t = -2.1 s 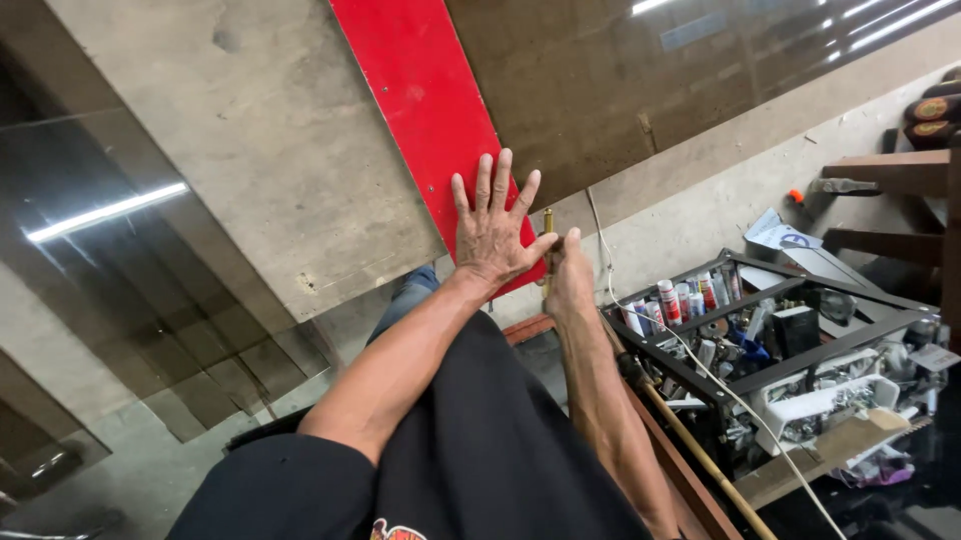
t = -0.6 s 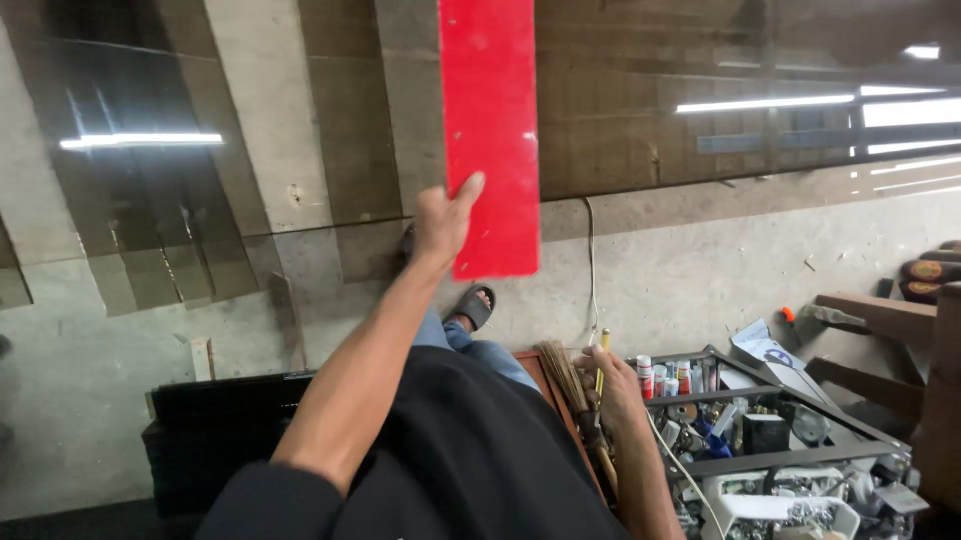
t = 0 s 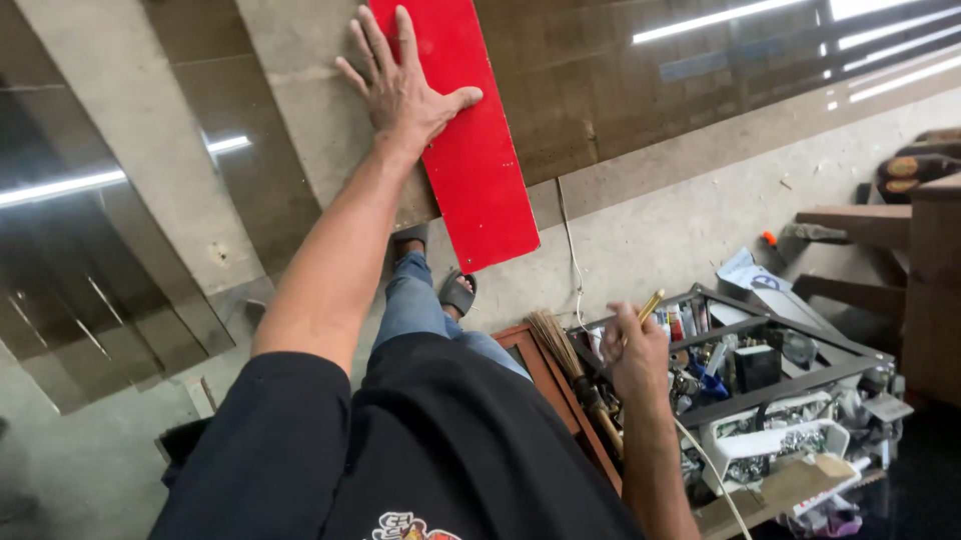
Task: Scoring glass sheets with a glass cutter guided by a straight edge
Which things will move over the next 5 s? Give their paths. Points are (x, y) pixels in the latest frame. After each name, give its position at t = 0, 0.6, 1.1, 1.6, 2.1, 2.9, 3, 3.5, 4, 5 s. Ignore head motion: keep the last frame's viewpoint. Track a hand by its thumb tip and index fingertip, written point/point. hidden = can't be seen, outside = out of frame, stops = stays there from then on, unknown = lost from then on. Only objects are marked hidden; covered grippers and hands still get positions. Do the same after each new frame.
red straight edge board: (458, 120) (482, 102) stops
brass-handled glass cutter: (641, 316) (734, 250) (740, 264) (600, 334) (542, 305) outside outside outside outside (557, 322)
left hand: (477, 97)/(395, 8) (621, 245)/(631, 267) (641, 239)/(636, 260) (560, 267)/(550, 278) (530, 234)/(516, 249) (460, 65)/outside (460, 65)/outside (465, 71)/outside (462, 66)/outside unknown
right hand: (621, 305)/(607, 310) (765, 231)/(717, 215) (755, 248)/(706, 233) (566, 316)/(556, 278) (516, 270)/(503, 245) outside outside outside outside (541, 319)/(541, 320)

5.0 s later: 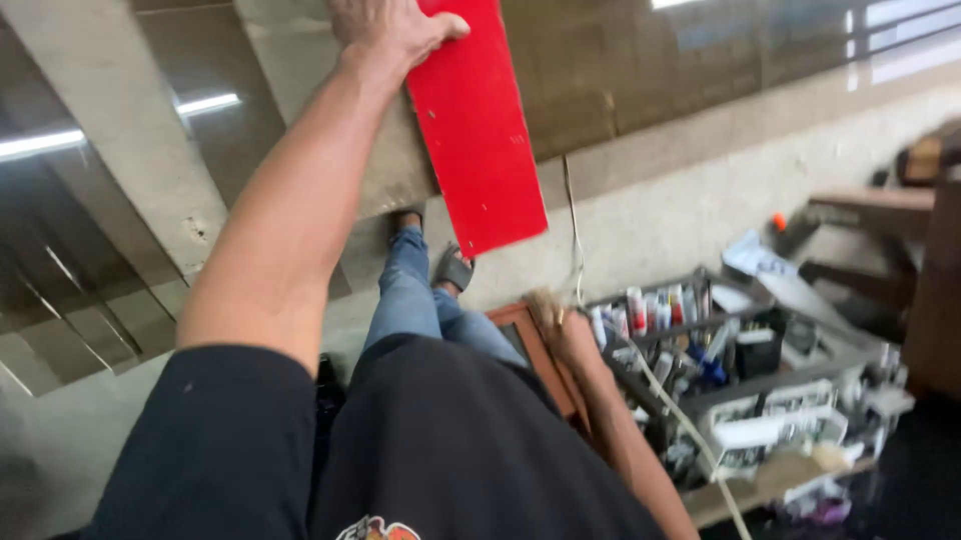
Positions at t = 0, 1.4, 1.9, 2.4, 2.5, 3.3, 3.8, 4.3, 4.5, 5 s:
red straight edge board: (473, 112) (438, 57) (367, 94) (266, 85) (337, 71) (490, 55) (504, 54) stops
brass-handled glass cutter: (559, 318) (506, 277) (472, 287) (552, 304) (570, 317) (663, 314) (850, 187) (887, 259) (886, 272) (804, 192)
right hand: (543, 314)/(542, 314) (503, 216)/(500, 227) (454, 272)/(456, 273) (546, 290)/(541, 291) (564, 300)/(558, 300) (671, 293)/(652, 296) (901, 156)/(870, 145) (959, 242)/(916, 219) (920, 254)/(839, 227) (796, 167)/(741, 147)

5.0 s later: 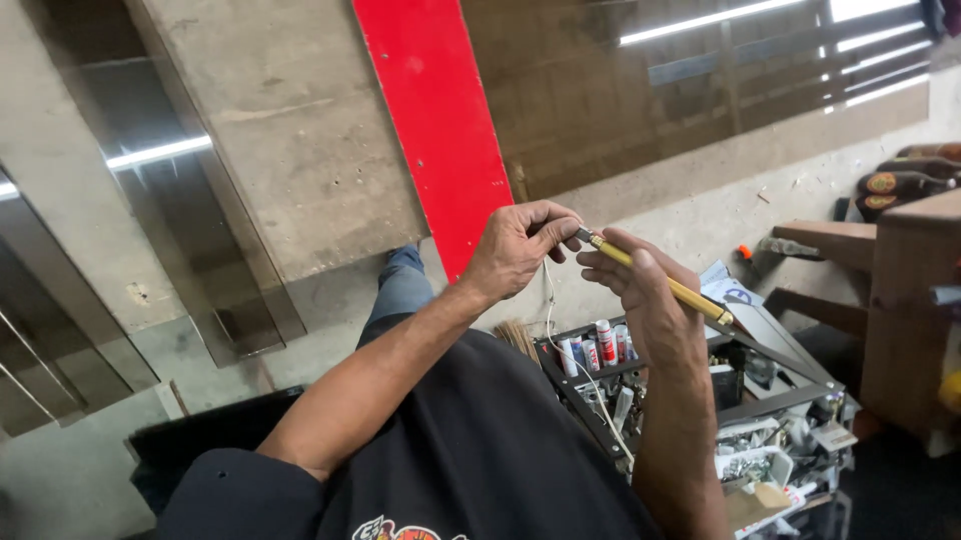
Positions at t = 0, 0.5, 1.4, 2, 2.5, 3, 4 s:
brass-handled glass cutter: (655, 276) (618, 80) outside (516, 9) (543, 191) (554, 314) (528, 235)
left hand: (583, 219)/(587, 224) (444, 79)/outside (460, 89)/outside (454, 88)/outside (459, 85)/(393, 6) (461, 91)/(409, 45) (540, 225)/(522, 158)
right hand: (641, 256)/(607, 231) (617, 55)/(580, 52) outside outside (529, 164)/(516, 172) (542, 322)/(545, 330) (555, 221)/(530, 233)

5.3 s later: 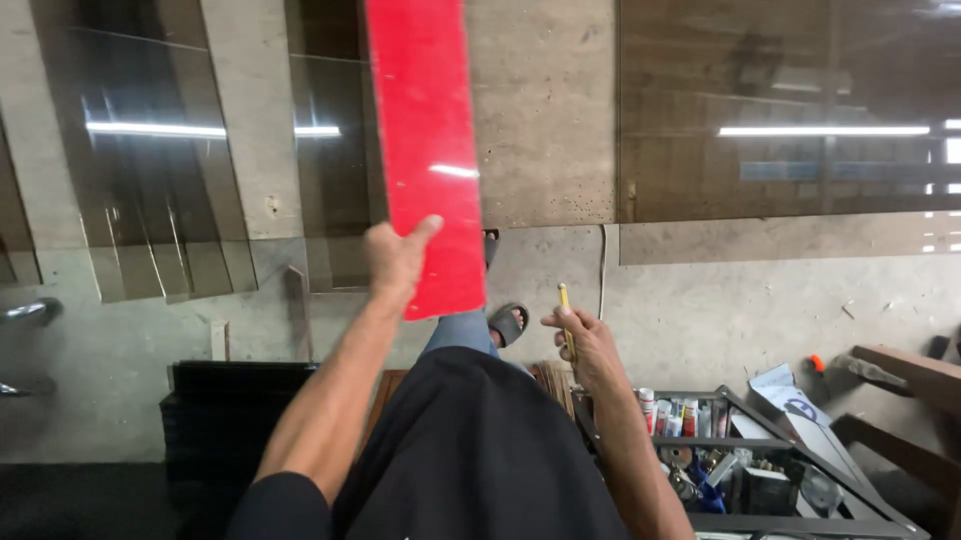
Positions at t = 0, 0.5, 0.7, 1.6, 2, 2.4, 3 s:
red straight edge board: (428, 150) (428, 133) (558, 126) (623, 94) stops
brass-handled glass cutter: (568, 322) (612, 355) (641, 386) (818, 253) (947, 228) (850, 257) outside
left hand: (451, 220)/(431, 235) (413, 209)/(409, 237) (534, 183)/(527, 210) (674, 126)/(666, 73) (798, 209)/(800, 223) (766, 197)/(767, 209) (658, 125)/(637, 11)
right hand: (559, 307)/(556, 313) (608, 339)/(602, 343) (643, 368)/(633, 369) (809, 236)/(789, 258) outside/(933, 194) (856, 228)/(799, 209) outside

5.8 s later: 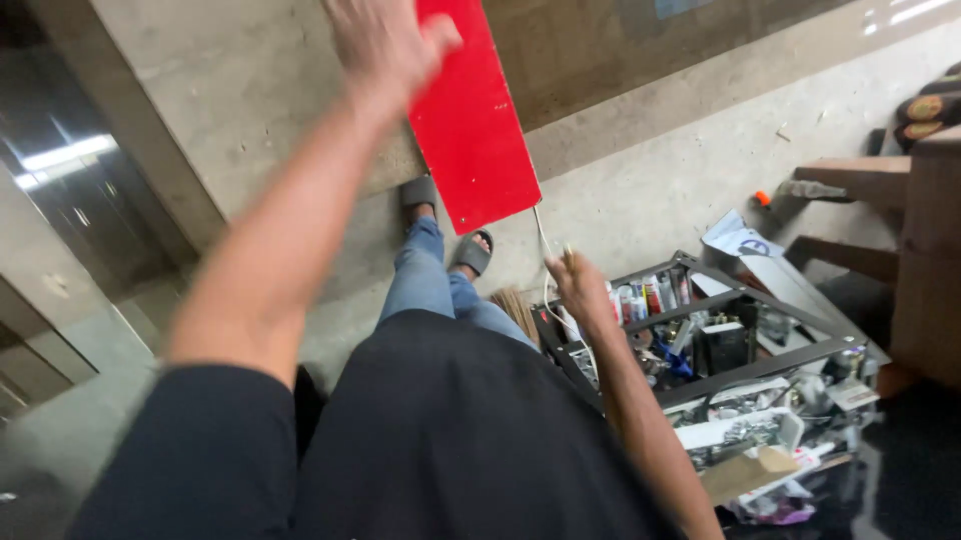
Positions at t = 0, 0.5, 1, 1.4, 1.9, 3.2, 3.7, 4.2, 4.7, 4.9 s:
red straight edge board: (468, 112) (468, 112) (468, 112) (468, 112) (420, 100) (452, 45) (452, 30) outside stops
brass-handled glass cutter: (569, 267) (543, 194) (543, 184) (543, 184) (496, 296) (590, 287) (668, 215) (768, 73) (734, 101) (701, 29)
right hand: (551, 261)/(555, 271) (554, 185)/(534, 163) (568, 158)/(541, 175) (566, 158)/(540, 174) (481, 245)/(481, 254) (587, 268)/(581, 273) (646, 206)/(645, 217) (815, 29)/(788, 13) (715, 62)/(661, 46) outside

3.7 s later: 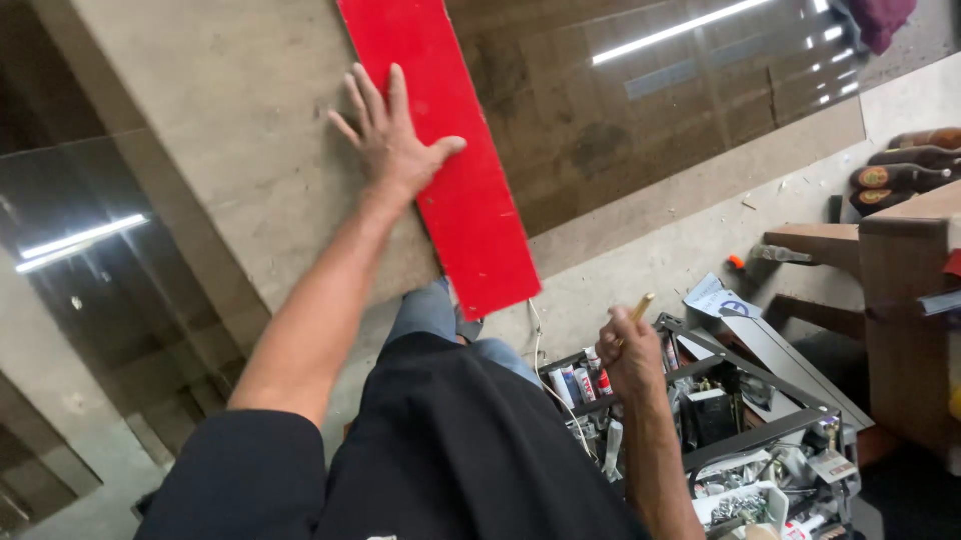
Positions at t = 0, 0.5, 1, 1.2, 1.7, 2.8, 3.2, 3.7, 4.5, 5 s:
red straight edge board: (440, 150) (475, 120) stops
brass-handled glass cutter: (634, 318) (692, 231) (659, 271) (632, 208) outside outside outside (593, 212) (589, 274) (574, 265)
left hand: (465, 144)/(392, 64) (598, 237)/(606, 240) (576, 223)/(588, 219) (542, 177)/(545, 166) (504, 125)/(434, 18) (494, 115)/(430, 12) (499, 115)/(434, 15) (498, 110)/(438, 57) (581, 236)/(568, 176) (580, 236)/(568, 174)
right hand: (614, 310)/(614, 320) (724, 198)/(700, 190) (640, 247)/(601, 222) (611, 180)/(577, 170) outside outside outside (579, 190)/(558, 194) (591, 272)/(578, 288) (594, 249)/(574, 239)

